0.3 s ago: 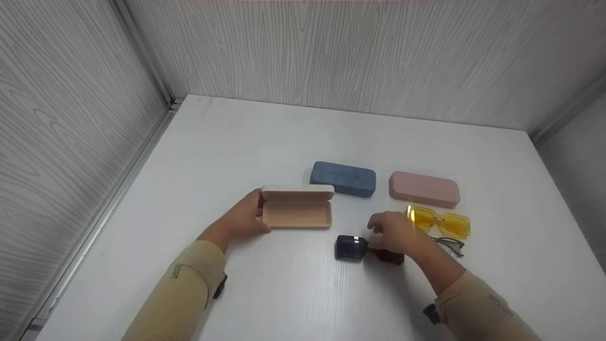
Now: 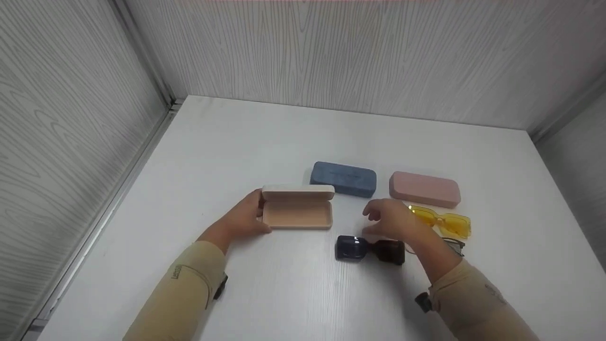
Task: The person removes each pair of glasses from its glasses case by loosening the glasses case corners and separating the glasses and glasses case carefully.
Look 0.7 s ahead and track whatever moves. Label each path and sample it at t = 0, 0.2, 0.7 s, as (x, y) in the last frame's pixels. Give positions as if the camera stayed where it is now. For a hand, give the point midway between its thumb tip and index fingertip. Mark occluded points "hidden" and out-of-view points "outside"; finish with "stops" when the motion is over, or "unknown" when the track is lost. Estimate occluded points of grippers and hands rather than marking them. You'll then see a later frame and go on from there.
right hand: (358, 220) (349, 211) (322, 185)

